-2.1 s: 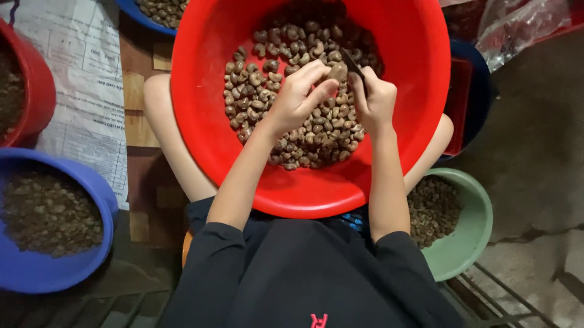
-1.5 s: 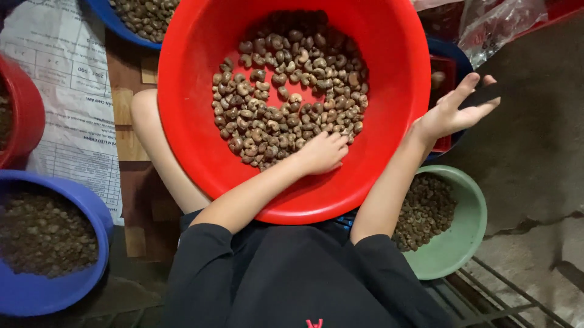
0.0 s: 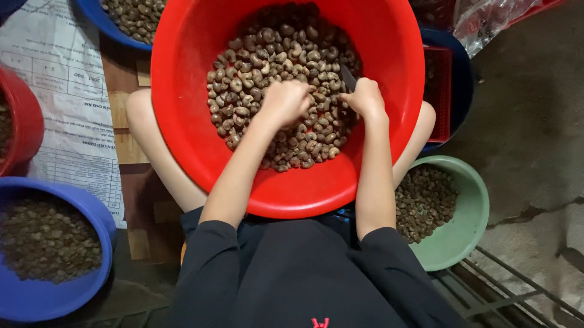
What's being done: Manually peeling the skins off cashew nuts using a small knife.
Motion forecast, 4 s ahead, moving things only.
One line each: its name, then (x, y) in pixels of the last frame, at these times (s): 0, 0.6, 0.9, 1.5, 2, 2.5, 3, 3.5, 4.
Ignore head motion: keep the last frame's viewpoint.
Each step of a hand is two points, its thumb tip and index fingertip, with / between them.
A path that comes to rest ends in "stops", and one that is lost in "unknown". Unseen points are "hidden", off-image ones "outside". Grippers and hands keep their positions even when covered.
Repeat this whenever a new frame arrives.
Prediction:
small dark-bladed knife: (349, 80) (337, 66) (342, 64) (419, 43) (415, 43) (321, 67) (325, 77) (321, 73) (321, 69)
large red plastic basin of cashews: (287, 86) (287, 86) (287, 86) (293, 105) (295, 115) (290, 98) stops
brown cashew nut: hidden (325, 72) (328, 77) (194, 20) (247, 40) (300, 60) (295, 63) (291, 63) (299, 76)
left hand: (304, 98)/(300, 97) (318, 83)/(323, 66) (327, 84)/(329, 74) (197, 23)/(187, 22) (243, 44)/(246, 40) (299, 69)/(298, 59) (294, 75)/(299, 68) (289, 72)/(295, 71) (303, 88)/(298, 74)
right hand: (340, 99)/(353, 98) (332, 83)/(334, 88) (330, 75)/(332, 84) (411, 47)/(407, 61) (409, 49)/(411, 55) (325, 78)/(324, 75) (328, 78)/(327, 71) (325, 79)/(326, 77) (323, 80)/(329, 82)

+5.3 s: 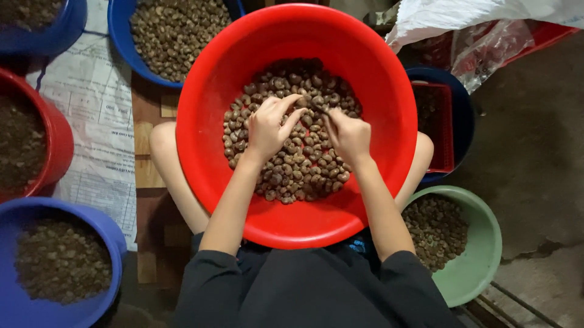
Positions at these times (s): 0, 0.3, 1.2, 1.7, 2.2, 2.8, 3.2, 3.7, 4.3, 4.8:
small dark-bladed knife: (321, 109) (325, 108) (340, 109) (461, 111) (346, 96) (321, 115) (329, 109) (330, 104) (332, 103) (327, 101)
brown cashew nut: (303, 102) (312, 120) (317, 116) hidden hidden hidden hidden hidden hidden hidden
brown cashew nut: hidden hidden hidden hidden hidden (306, 113) (305, 110) (306, 105) (316, 122) (303, 100)
left hand: (302, 111)/(300, 98) (317, 128)/(314, 114) (313, 125)/(311, 117) (269, 142)/(263, 139) (302, 125)/(292, 122) (306, 120)/(310, 116) (302, 120)/(300, 108) (304, 114)/(306, 104) (313, 130)/(313, 113) (302, 108)/(300, 93)
right hand: (323, 116)/(328, 117) (314, 121)/(317, 121) (327, 116)/(331, 114) (451, 92)/(481, 97) (336, 105)/(342, 102) (326, 120)/(327, 117) (335, 114)/(334, 109) (334, 110)/(335, 109) (322, 117)/(322, 118) (330, 111)/(335, 115)

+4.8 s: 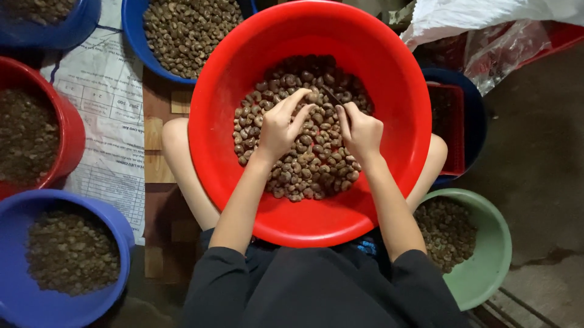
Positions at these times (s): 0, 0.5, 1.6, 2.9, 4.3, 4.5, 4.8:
small dark-bladed knife: (335, 98) (339, 100) (465, 100) (336, 112) (340, 104) (347, 98) (352, 98)
brown cashew nut: (312, 97) (326, 120) hidden hidden hidden hidden hidden
brown cashew nut: hidden hidden hidden (313, 100) (320, 104) (331, 117) (336, 117)
left hand: (310, 105)/(309, 89) (328, 127)/(331, 114) (293, 129)/(283, 108) (312, 107)/(314, 95) (317, 111)/(320, 106) (326, 124)/(328, 113) (337, 124)/(339, 109)
right hand: (338, 109)/(342, 113) (334, 114)/(328, 118) (454, 81)/(468, 82) (336, 117)/(340, 117) (340, 110)/(350, 115) (338, 109)/(338, 119) (345, 114)/(337, 113)

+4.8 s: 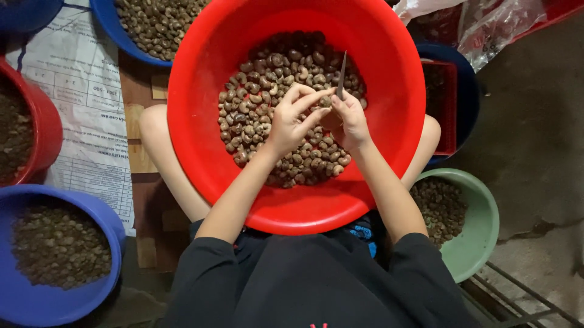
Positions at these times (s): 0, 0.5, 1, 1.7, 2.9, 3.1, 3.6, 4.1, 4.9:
small dark-bladed knife: (341, 80) (333, 92) (390, 79) (365, 79) (322, 87) (323, 86) (324, 88) (347, 81) (329, 87)
brown cashew nut: hidden hidden hidden hidden (303, 88) (303, 83) (304, 86) (323, 101) (309, 89)
left hand: (326, 108)/(328, 92) (322, 106)/(316, 102) (328, 104)/(315, 91) (275, 83)/(265, 71) (308, 97)/(306, 84) (306, 93)/(300, 82) (308, 97)/(304, 86) (323, 116)/(321, 99) (308, 100)/(309, 89)
right hand: (334, 97)/(326, 96) (333, 99)/(336, 107) (368, 85)/(373, 85) (352, 82)/(357, 84) (327, 98)/(336, 104) (326, 98)/(335, 104) (326, 98)/(336, 104) (333, 97)/(330, 97) (328, 95)/(337, 100)

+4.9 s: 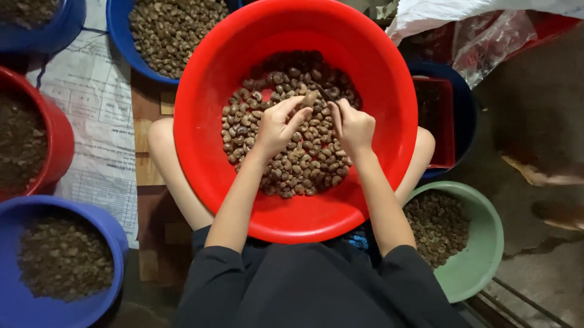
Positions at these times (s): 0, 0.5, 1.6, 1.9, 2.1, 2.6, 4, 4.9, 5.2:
small dark-bladed knife: (328, 98) (334, 99) (327, 105) (327, 102) (325, 106) (332, 97) (417, 93) (335, 100) (334, 111)
brown cashew nut: (309, 99) (315, 105) (307, 105) (309, 108) (307, 105) (318, 115) hidden hidden hidden
left hand: (308, 110)/(309, 99) (311, 116)/(313, 104) (310, 114)/(304, 109) (308, 116)/(303, 111) (310, 114)/(303, 107) (315, 120)/(315, 131) (307, 115)/(307, 113) (310, 110)/(313, 105) (308, 110)/(316, 106)
right hand: (328, 106)/(337, 110) (332, 104)/(335, 115) (329, 110)/(336, 108) (331, 108)/(340, 113) (328, 112)/(337, 112) (323, 108)/(325, 117) (396, 79)/(414, 77) (338, 106)/(340, 110) (333, 113)/(335, 114)

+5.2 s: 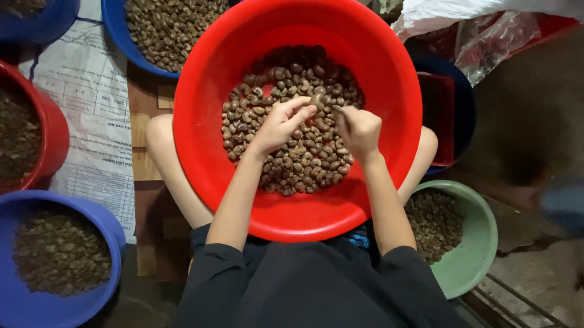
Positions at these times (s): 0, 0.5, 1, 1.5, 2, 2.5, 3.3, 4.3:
small dark-bladed knife: (336, 109) (324, 108) (339, 102) (329, 99) (325, 97) (334, 95) (338, 99) (360, 73)
brown cashew nut: (317, 101) (313, 107) (321, 114) (307, 94) (309, 99) (315, 103) (322, 118) hidden
left hand: (310, 108)/(318, 104) (309, 115)/(314, 108) (323, 134)/(322, 110) (309, 103)/(305, 92) (311, 107)/(309, 93) (316, 111)/(317, 106) (326, 133)/(322, 120) (300, 113)/(304, 108)
right hand: (335, 111)/(337, 112) (329, 113)/(333, 114) (322, 110)/(326, 114) (332, 108)/(337, 110) (328, 108)/(333, 111) (333, 104)/(325, 107) (320, 119)/(328, 112) (360, 88)/(367, 80)

